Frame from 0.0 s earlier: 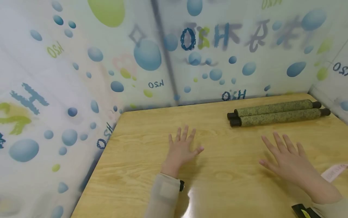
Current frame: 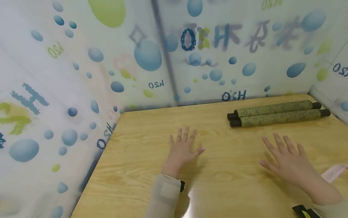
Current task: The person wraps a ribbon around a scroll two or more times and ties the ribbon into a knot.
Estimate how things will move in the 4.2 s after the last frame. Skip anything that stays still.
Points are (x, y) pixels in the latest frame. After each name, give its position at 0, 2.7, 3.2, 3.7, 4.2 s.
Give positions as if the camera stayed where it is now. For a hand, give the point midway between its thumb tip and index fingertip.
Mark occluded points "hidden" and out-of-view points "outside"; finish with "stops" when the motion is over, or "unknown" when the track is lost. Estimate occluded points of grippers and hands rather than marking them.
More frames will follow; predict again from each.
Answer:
pink printed ribbon: (333, 173) (342, 171) (341, 171) outside outside
left hand: (198, 139) (316, 194) (312, 204) (307, 201) (295, 177)

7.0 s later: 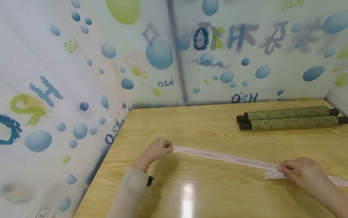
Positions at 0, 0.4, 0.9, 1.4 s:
pink printed ribbon: (256, 164) (246, 162) (240, 160) (240, 157)
left hand: (167, 150) (153, 151) (141, 153) (135, 153)
right hand: (275, 170) (278, 168) (280, 165) (283, 161)

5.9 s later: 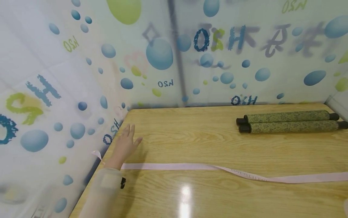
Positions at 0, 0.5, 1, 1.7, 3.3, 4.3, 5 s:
green patterned double-roll scroll: (291, 122) (291, 122) (291, 122) (291, 122) (279, 129) (259, 135) (248, 132)
left hand: (134, 132) (159, 126) (184, 120) (229, 125) (251, 138) (242, 140) unknown

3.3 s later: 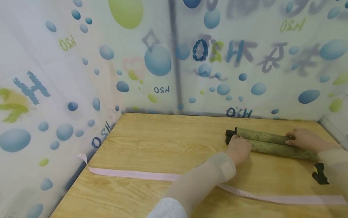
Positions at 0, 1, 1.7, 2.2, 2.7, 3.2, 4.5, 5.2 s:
green patterned double-roll scroll: (273, 144) (254, 149) (242, 145) (233, 144) (228, 160) (226, 178) (225, 190) (225, 190)
pink printed ribbon: (237, 191) (237, 191) (237, 191) (237, 191) (237, 191) (237, 191) (252, 208) (259, 209)
left hand: (245, 151) (236, 152) unknown
right hand: (284, 141) (258, 148) (244, 148) (235, 147) (229, 162) (228, 180) (248, 198) (255, 192)

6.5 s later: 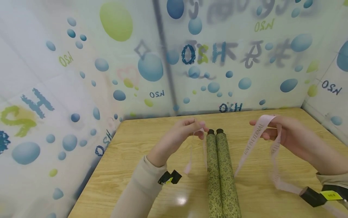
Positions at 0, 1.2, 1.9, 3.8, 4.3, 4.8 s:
pink printed ribbon: (252, 142) (227, 133) (221, 164) (212, 135) stops
left hand: (201, 129) (221, 116) unknown
right hand: (261, 122) (231, 111) (216, 133) unknown

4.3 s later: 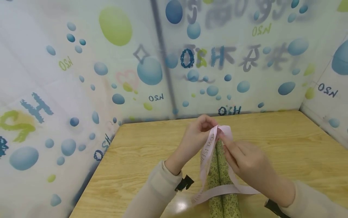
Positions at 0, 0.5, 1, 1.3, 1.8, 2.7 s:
pink printed ribbon: (211, 139) (212, 141) (218, 137) (223, 136) (223, 138) (219, 133)
left hand: (217, 128) (217, 129) (222, 134) (220, 134) (219, 135) (175, 124)
right hand: (219, 143) (217, 137) (220, 133) (219, 139) (224, 135) (274, 123)

